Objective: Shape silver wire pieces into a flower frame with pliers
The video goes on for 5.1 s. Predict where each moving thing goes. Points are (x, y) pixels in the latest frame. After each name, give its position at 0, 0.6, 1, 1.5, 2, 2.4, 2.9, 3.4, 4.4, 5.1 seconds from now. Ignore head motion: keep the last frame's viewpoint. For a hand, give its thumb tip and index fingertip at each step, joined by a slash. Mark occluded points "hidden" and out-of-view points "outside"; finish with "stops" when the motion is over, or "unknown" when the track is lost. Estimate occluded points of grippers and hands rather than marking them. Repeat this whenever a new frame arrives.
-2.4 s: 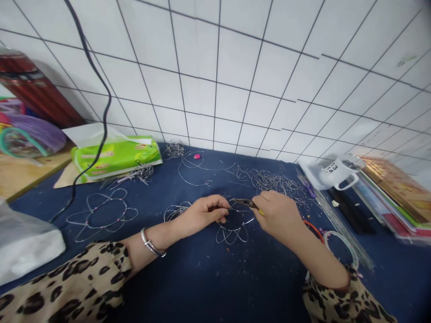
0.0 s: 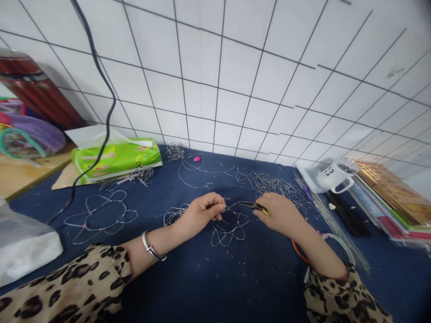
yellow-and-black handled pliers: (257, 207) (254, 206) (253, 208) (252, 207) (251, 206) (251, 208) (251, 207) (248, 209) (247, 213) (247, 214)
left hand: (225, 206)/(224, 208) (224, 203)/(221, 207) (223, 203)/(220, 207) (222, 201)/(219, 205) (218, 195)/(216, 200) (220, 197)/(219, 201) (220, 203)/(222, 205) (220, 203)/(221, 205) (222, 205)/(223, 208) (222, 207)/(227, 210)
right hand: (258, 211)/(261, 210) (256, 209)/(258, 209) (254, 213)/(256, 212) (253, 212)/(257, 212) (252, 211)/(255, 212) (250, 213)/(255, 214) (250, 211)/(254, 212) (249, 213)/(252, 212) (250, 217)/(252, 217) (250, 216)/(252, 218)

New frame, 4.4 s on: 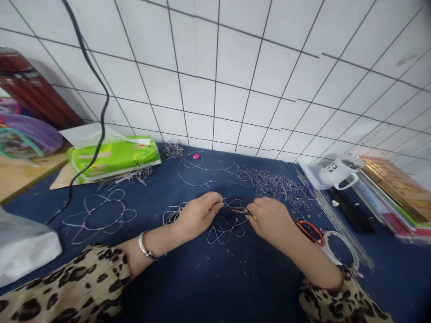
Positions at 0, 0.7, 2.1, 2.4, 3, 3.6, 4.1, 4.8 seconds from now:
left hand: (221, 204)/(223, 206) (222, 205)/(227, 208) (218, 204)/(226, 199) (219, 204)/(226, 199) (220, 205)/(225, 195) (220, 208)/(221, 203) stops

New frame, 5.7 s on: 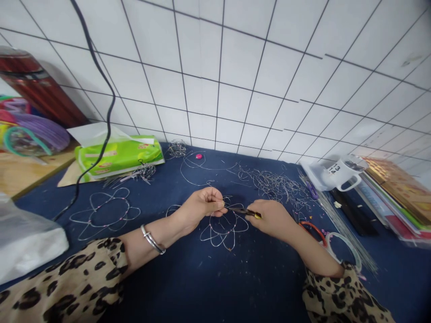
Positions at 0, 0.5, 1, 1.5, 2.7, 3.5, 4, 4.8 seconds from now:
yellow-and-black handled pliers: (247, 213) (247, 213) (247, 214) (247, 214) (246, 216) (244, 213) (252, 212) (270, 205)
left hand: (225, 204)/(221, 200) (225, 205)/(223, 201) (225, 204)/(222, 201) (225, 204)/(223, 201) (227, 205)/(232, 196) (225, 202)/(227, 207) (223, 199)/(225, 203) (224, 202)/(227, 196)
right hand: (249, 217)/(252, 218) (250, 217)/(252, 217) (248, 219)/(252, 221) (249, 220)/(253, 222) (247, 222)/(251, 225) (247, 217)/(248, 218) (248, 220)/(253, 210) (232, 203)/(232, 207)

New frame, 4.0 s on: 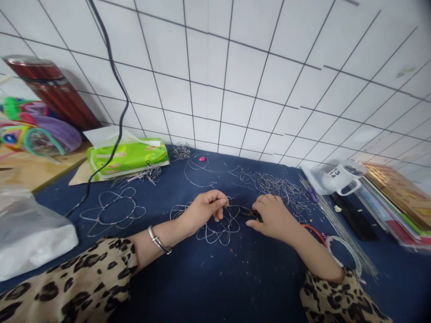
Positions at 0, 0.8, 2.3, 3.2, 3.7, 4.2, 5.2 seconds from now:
yellow-and-black handled pliers: (254, 214) (271, 205) stops
silver wire flower frame: (218, 221) (221, 221) (225, 220) (228, 220) (228, 223) (226, 222) (224, 225)
right hand: (249, 222)/(254, 212) (235, 204)/(235, 208) (237, 202)/(234, 204) (236, 202)/(234, 204) (236, 201)/(234, 203) (235, 203)/(234, 206) (234, 203)/(232, 206)

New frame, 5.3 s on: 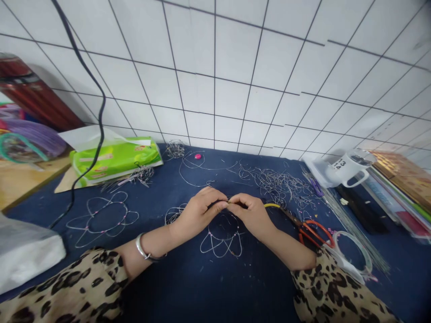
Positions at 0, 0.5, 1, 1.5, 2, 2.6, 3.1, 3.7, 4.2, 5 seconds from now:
yellow-and-black handled pliers: (269, 205) (259, 209) (251, 212) (247, 206) (238, 212) (237, 212) (237, 213) (237, 213) (239, 212) (245, 210)
silver wire flower frame: (223, 230) (222, 225) (221, 222) (219, 222) (217, 223) (218, 224) (219, 225) (218, 225) (218, 226) (222, 219)
left hand: (226, 204)/(230, 203) (223, 200)/(224, 204) (217, 196)/(219, 201) (216, 196)/(218, 201) (217, 196)/(217, 201) (217, 198)/(217, 203) (218, 198)/(216, 203) (218, 199)/(217, 204) (222, 200)/(224, 203) unknown
right hand: (231, 205)/(229, 208) (243, 206)/(242, 198) (260, 220)/(254, 208) (246, 213)/(252, 209) (239, 218)/(247, 215) (239, 218)/(246, 216) (239, 219)/(246, 217) (239, 219)/(245, 219) (241, 218)/(247, 216) (248, 216)/(252, 212)

